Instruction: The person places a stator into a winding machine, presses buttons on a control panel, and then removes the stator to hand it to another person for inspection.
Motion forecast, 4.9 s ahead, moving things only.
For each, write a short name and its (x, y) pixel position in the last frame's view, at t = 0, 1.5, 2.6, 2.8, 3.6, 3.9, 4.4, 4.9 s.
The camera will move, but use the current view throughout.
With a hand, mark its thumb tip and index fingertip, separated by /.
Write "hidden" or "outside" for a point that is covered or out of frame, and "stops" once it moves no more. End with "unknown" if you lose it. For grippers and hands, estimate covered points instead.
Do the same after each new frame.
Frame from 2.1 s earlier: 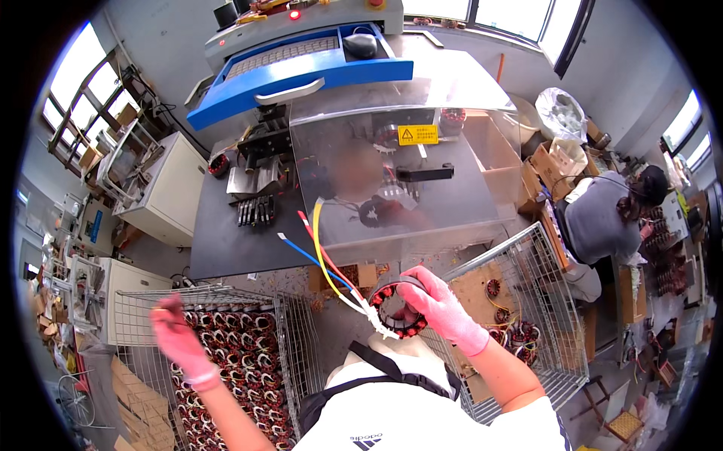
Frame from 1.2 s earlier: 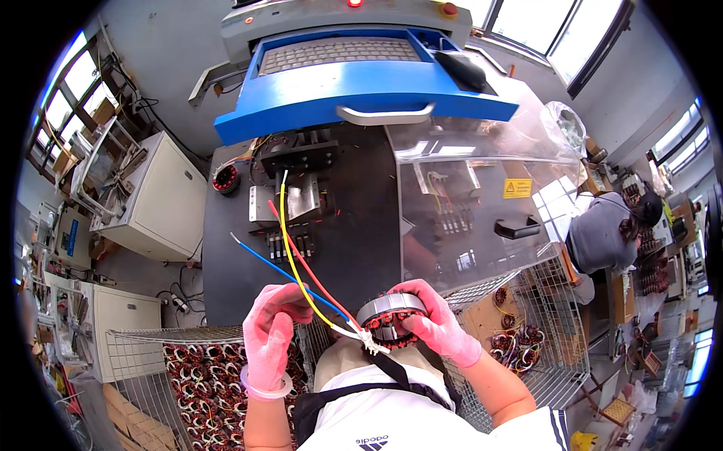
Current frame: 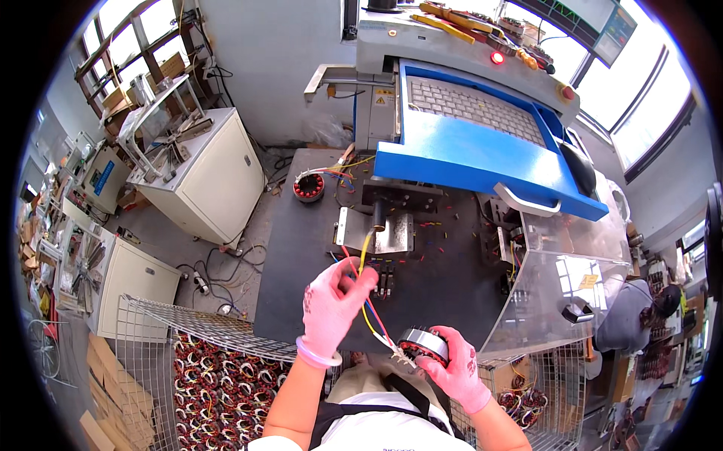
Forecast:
copper-wound stator with three colored leads: (424, 347) (375, 219) (376, 217) (376, 218) (371, 222) (370, 216) (379, 221) (377, 219)
left hand: (370, 276)/(358, 269) (355, 288)/(351, 279) (368, 316)/(369, 293) (368, 315)/(370, 294) (316, 217)/(317, 235) (302, 191)/(305, 195) (359, 271)/(354, 263) (362, 313)/(357, 293)
right hand: (417, 362)/(432, 333) (371, 221)/(380, 202) (366, 260)/(369, 258) (365, 262)/(368, 258) (386, 227)/(381, 209) (383, 218)/(377, 197) (342, 240)/(342, 251) (360, 252)/(362, 253)

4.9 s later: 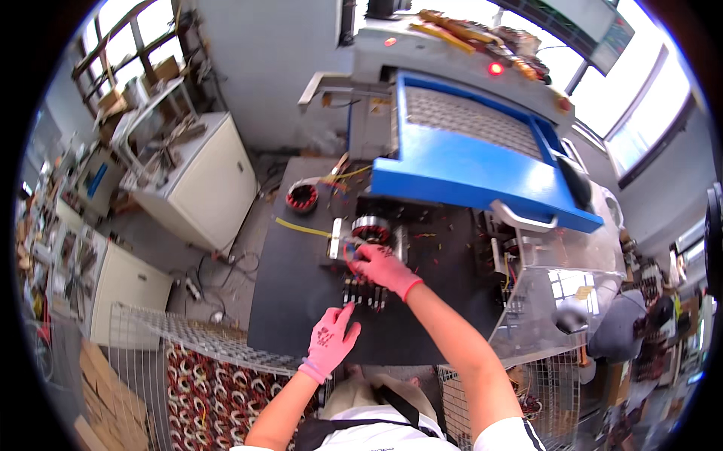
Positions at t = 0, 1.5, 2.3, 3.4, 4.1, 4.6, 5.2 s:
clear plastic safety cover with black handle: (559, 282) (559, 282) (559, 282) (559, 282) (506, 293) (436, 289) (427, 290)
left hand: (356, 326)/(351, 306) (337, 288)/(340, 281) (349, 328)/(348, 308) (348, 327)/(334, 313) (463, 400)/(458, 389) (500, 344)/(507, 324) (501, 332)/(501, 316)
right hand: (354, 265)/(356, 265) (328, 259)/(329, 273) (355, 276)/(357, 274) (614, 327)/(619, 324) (491, 370)/(484, 367) (442, 380)/(440, 374) (508, 287)/(503, 273)

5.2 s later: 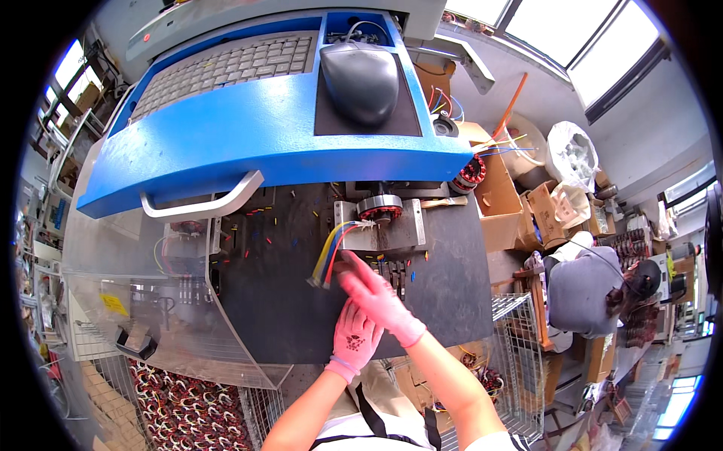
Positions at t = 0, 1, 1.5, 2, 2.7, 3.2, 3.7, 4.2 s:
copper-wound stator with three colored leads: (380, 209) (432, 437) outside outside outside (438, 408) (479, 414) (488, 419)
left hand: (381, 325)/(375, 305) (370, 442)/(372, 368) outside/(444, 441) outside outside/(463, 447) (442, 405)/(444, 336) (458, 394)/(475, 371) (467, 399)/(482, 377)
right hand: (351, 275)/(353, 253) (444, 419)/(452, 386) (464, 438)/(469, 410) (473, 433)/(471, 406) (469, 422)/(460, 394) (454, 377)/(425, 368) (436, 383)/(423, 403) (443, 387)/(433, 410)

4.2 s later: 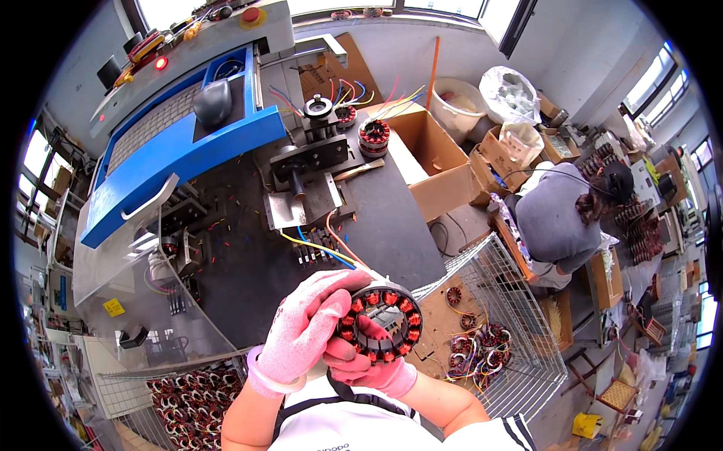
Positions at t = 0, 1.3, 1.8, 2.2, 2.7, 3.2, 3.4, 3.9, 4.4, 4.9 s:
copper-wound stator with three colored leads: (378, 322) (394, 327) (402, 325) (403, 327) (380, 322) (389, 327) (399, 341) (401, 450) outside outside
left hand: (342, 299)/(361, 280) (356, 344)/(372, 288) (332, 359)/(352, 259) (342, 357)/(367, 278) (374, 329)/(391, 305) (395, 360)/(416, 331) (408, 375)/(428, 332) outside outside outside
right hand: (353, 309)/(333, 325) (361, 319)/(345, 330) (367, 316)/(347, 321) (371, 316)/(344, 326) (354, 350)/(332, 328) (340, 365)/(334, 330) (348, 372)/(340, 337) (347, 445)/(353, 416) outside outside

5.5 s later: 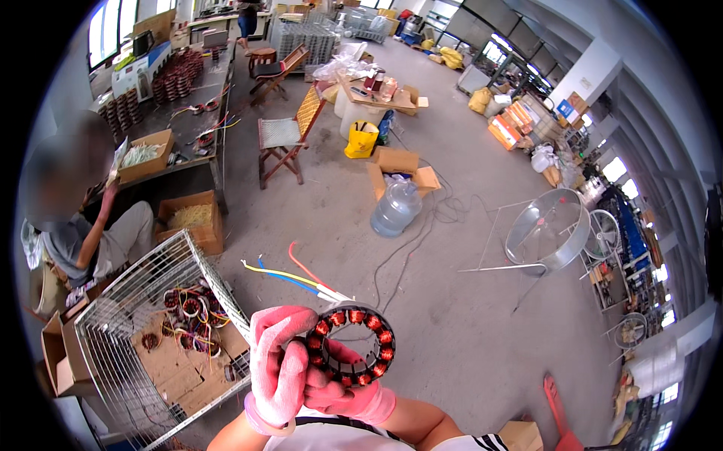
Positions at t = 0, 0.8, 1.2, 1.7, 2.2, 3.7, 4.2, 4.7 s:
copper-wound stator with three colored leads: (351, 345) (450, 191) (448, 169) (346, 132) (267, 100) (236, 96) (227, 94) (230, 89)
left hand: (299, 351)/(306, 318) (437, 174)/(433, 164) (432, 153)/(431, 141) (313, 148)/(310, 148) (231, 120)/(242, 131) (235, 106)/(221, 97) (247, 91)/(220, 93) (246, 78)/(231, 84)
right hand: (325, 337)/(316, 346) (417, 201)/(416, 194) (425, 173)/(415, 166) (353, 114)/(346, 105) (267, 89)/(266, 69) (229, 94)/(214, 100) (218, 99)/(202, 107) (223, 94)/(208, 99)

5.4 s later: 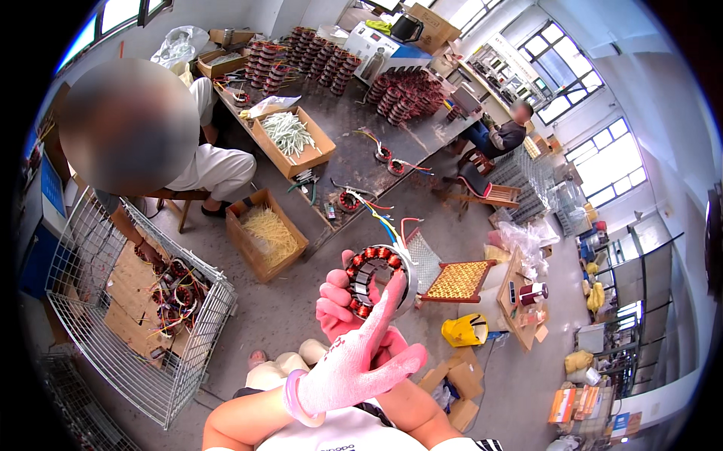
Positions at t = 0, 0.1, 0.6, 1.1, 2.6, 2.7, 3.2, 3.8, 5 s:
copper-wound stator with three colored leads: (380, 281) (383, 281) (394, 271) (430, 244) (463, 285) (466, 287) (461, 288) (457, 268) (491, 323)
left hand: (418, 359)/(390, 281) (417, 365)/(395, 284) (387, 369)/(368, 293) (275, 334)/(275, 310) (240, 312)/(240, 302) (239, 311)/(240, 301) (235, 304)/(235, 294) (236, 299)/(237, 289) (242, 307)/(242, 295)
right hand: (373, 270)/(349, 254) (378, 271)/(353, 254) (387, 266)/(369, 245) (415, 235)/(403, 210) (448, 267)/(426, 230) (454, 270)/(433, 232) (449, 268)/(429, 232) (447, 243)/(422, 206) (485, 293)/(473, 291)

